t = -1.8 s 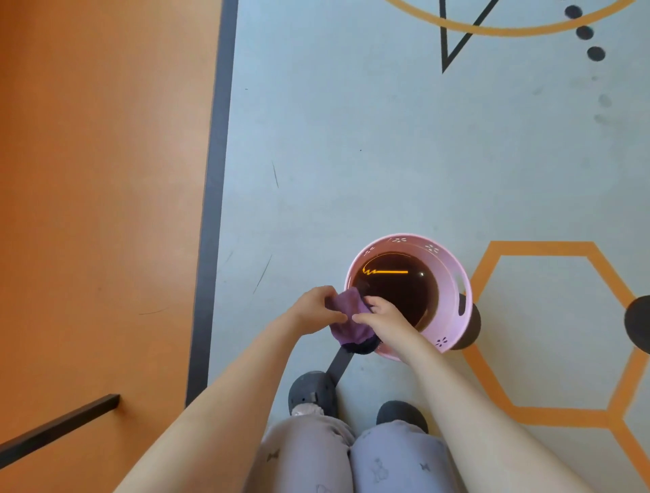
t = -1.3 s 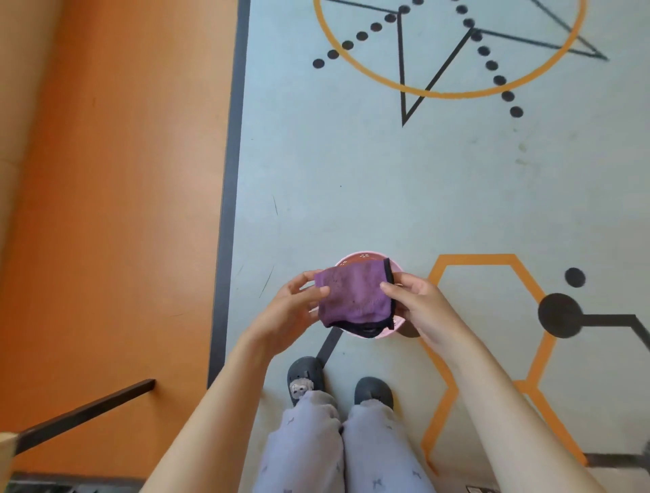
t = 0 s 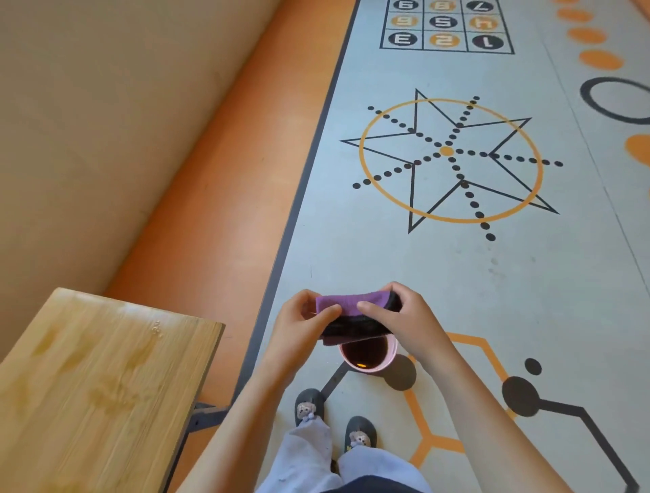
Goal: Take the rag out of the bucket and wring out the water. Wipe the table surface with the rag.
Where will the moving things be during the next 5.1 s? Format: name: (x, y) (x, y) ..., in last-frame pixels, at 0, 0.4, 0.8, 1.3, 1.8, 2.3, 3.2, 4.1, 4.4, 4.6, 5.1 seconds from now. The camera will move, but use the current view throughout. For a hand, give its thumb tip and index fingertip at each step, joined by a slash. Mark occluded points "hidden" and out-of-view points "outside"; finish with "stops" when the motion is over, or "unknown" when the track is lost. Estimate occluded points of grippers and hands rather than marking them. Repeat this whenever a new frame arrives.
purple rag with black trim: (355, 316) (331, 307) (188, 392) outside outside hidden hidden hidden hidden hidden hidden
left hand: (339, 307)/(332, 311) (326, 314)/(319, 316) (216, 382)/(184, 380) outside unknown
right hand: (359, 302)/(373, 307) (328, 309)/(339, 301) (236, 397)/(195, 386) outside outside unknown

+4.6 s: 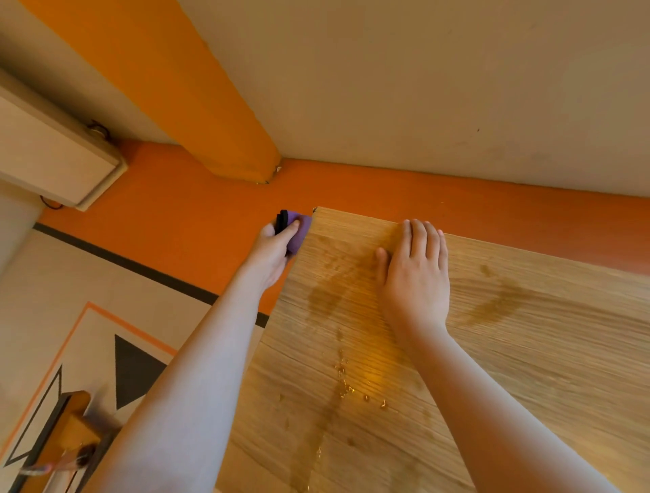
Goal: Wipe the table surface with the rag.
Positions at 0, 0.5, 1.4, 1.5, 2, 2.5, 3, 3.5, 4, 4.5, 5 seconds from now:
purple rag with black trim: (295, 231) (292, 239) (241, 359) (230, 384) (214, 421) (199, 457) outside outside outside outside outside
left hand: (297, 225)/(300, 221) (295, 231)/(300, 228) (244, 349)/(254, 341) (233, 373)/(241, 365) (218, 411)/(227, 396) (202, 447)/(211, 429) (201, 489)/(203, 483) outside outside outside outside
right hand: (386, 246)/(416, 226) (391, 243)/(416, 219) (368, 256)/(412, 219) (369, 255)/(412, 220) (371, 254)/(411, 220) (369, 256)/(411, 221) (408, 310)/(424, 266) outside outside outside outside

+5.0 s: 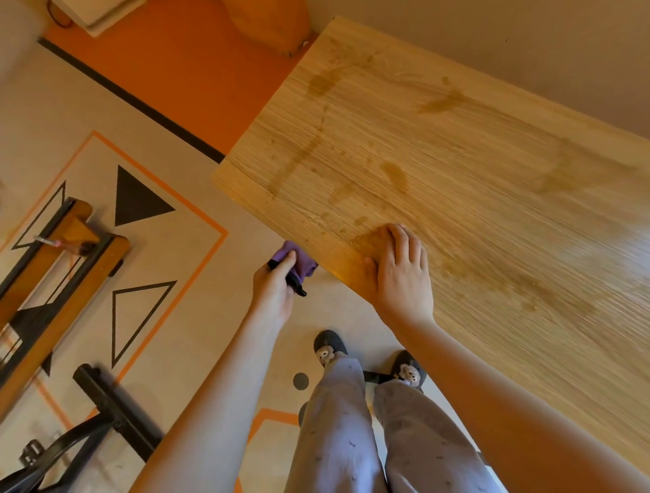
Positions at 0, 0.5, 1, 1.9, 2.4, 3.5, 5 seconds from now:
purple rag with black trim: (294, 266) (341, 303) (366, 322) (369, 323) (381, 332) (562, 470) outside
left hand: (297, 258)/(300, 255) (343, 294)/(347, 290) (365, 311)/(367, 306) (374, 300)/(397, 282) (370, 322)/(398, 290) (537, 391)/(558, 370) outside
right hand: (373, 256)/(389, 233) (378, 255)/(386, 234) (414, 283)/(409, 264) (373, 320)/(375, 318) (383, 330)/(386, 324) (564, 461)/(578, 463) outside

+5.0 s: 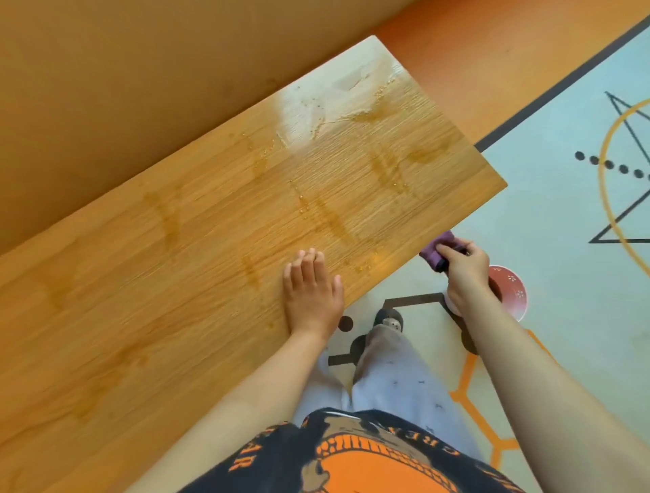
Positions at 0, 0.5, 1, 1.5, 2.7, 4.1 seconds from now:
purple rag with black trim: (440, 251) (470, 229) (496, 209) (522, 175) (413, 64) (362, 30)
left hand: (334, 279)/(316, 263) (334, 278)/(313, 260) (337, 277)/(315, 257) (361, 219)/(340, 203) (364, 167)/(345, 162) (316, 141)/(301, 145)
right hand: (436, 248)/(444, 240) (466, 226)/(472, 219) (493, 205)/(499, 195) (517, 176)/(514, 164) (406, 68)/(404, 64) (362, 36)/(356, 40)

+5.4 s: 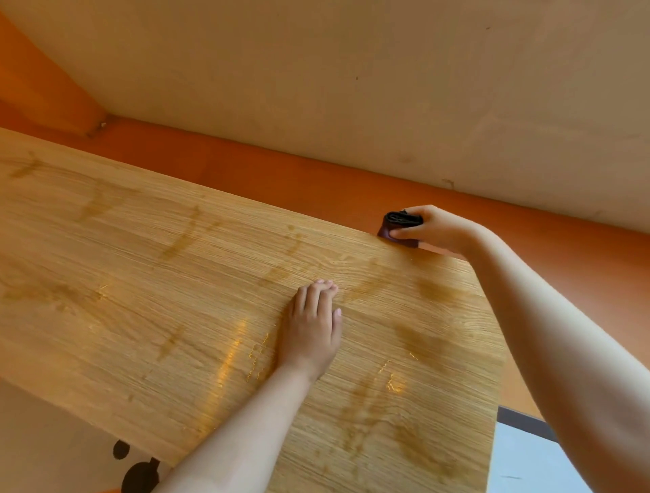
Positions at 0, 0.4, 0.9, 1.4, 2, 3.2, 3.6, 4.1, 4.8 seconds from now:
purple rag with black trim: (400, 228) (335, 215) (305, 202) (291, 198) (308, 201) (176, 167) (155, 162) (150, 162) (108, 146)
left hand: (337, 308)/(333, 293) (338, 307)/(337, 292) (243, 266)/(247, 247) (243, 267)/(249, 249) (242, 266)/(248, 249) (143, 241)/(156, 226) (143, 242)/(154, 224) (59, 198)/(71, 181) (63, 197)/(76, 181)
right hand: (391, 236)/(387, 230) (328, 217)/(329, 215) (296, 208)/(295, 201) (282, 204)/(281, 199) (299, 211)/(298, 204) (168, 174)/(172, 167) (144, 167)/(153, 162) (139, 165)/(147, 158) (97, 154)/(104, 150)

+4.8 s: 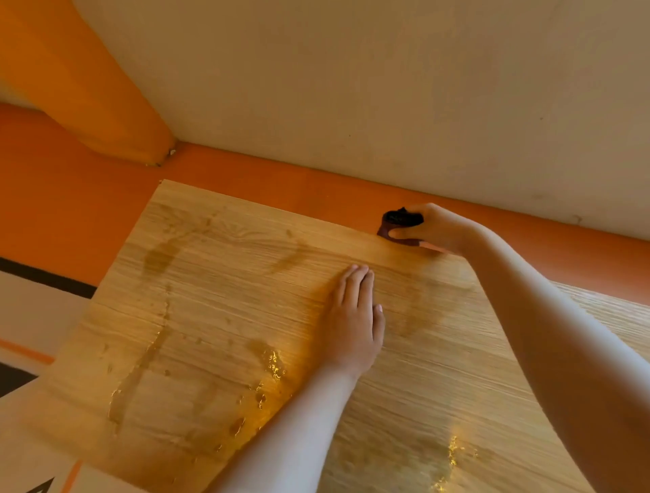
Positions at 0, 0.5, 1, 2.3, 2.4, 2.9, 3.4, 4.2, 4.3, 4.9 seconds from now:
purple rag with black trim: (400, 226) (318, 207) (265, 194) (180, 180) (176, 186) (144, 199) (158, 187) (138, 230) (159, 207) (111, 269)
left hand: (378, 303)/(369, 274) (359, 301)/(354, 268) (250, 268)/(240, 239) (229, 265)/(228, 236) (185, 266)/(187, 238) (86, 320)/(91, 314) (87, 320)/(92, 316) (87, 317)/(92, 312) (86, 318)/(88, 309) (61, 399)/(33, 379)
right hand: (387, 236)/(386, 228) (307, 214)/(310, 208) (253, 201)/(257, 192) (172, 181)/(181, 180) (168, 185)/(177, 182) (143, 193)/(148, 187) (153, 188)/(159, 177) (128, 231)/(128, 225) (155, 205)/(157, 194) (112, 265)/(116, 262)

